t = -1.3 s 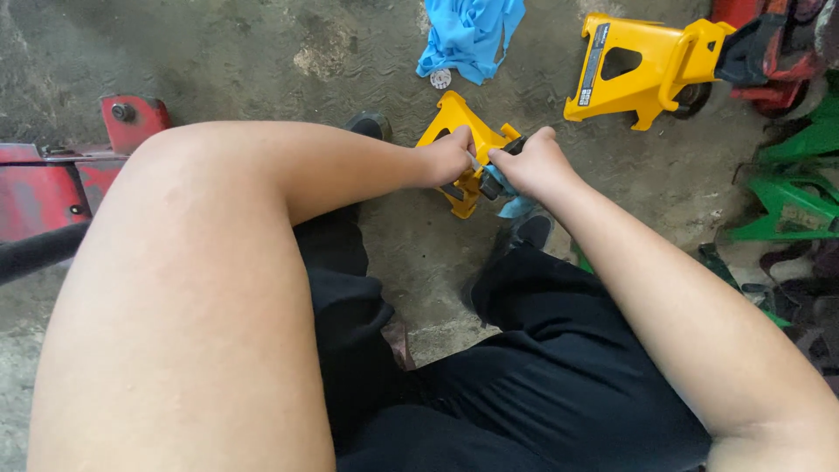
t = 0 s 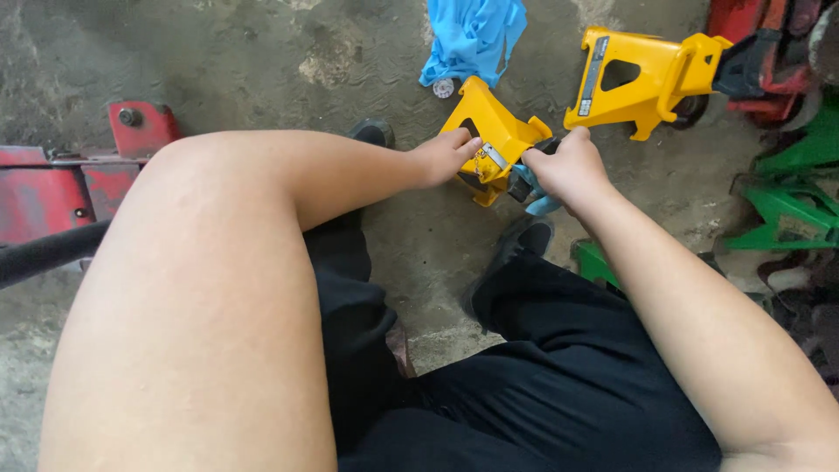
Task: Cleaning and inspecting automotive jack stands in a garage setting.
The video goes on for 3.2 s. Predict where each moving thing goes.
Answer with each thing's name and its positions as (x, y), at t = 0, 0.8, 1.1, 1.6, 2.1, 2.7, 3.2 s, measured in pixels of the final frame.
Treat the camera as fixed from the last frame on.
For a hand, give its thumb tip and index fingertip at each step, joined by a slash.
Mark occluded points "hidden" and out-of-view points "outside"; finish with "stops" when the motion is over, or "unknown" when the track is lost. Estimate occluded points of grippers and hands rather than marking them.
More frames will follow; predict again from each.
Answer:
yellow jack stand with chain pin: (493, 142) (566, 174) (565, 176) (582, 192) (603, 200) (591, 208) (591, 203)
small blue cleaning rag: (537, 197) (618, 226) (611, 227) (627, 235) (630, 228) (620, 252) (621, 251)
left hand: (480, 141)/(469, 152) (502, 185)/(487, 188) (507, 190)/(492, 185) (525, 195)/(517, 184) (576, 188)/(594, 173) (614, 188)/(620, 186) (614, 179)/(618, 180)
right hand: (529, 153)/(573, 143) (623, 189)/(637, 204) (619, 195)/(631, 207) (639, 202)/(630, 212) (649, 199)/(642, 209) (639, 200)/(664, 213) (646, 200)/(665, 211)

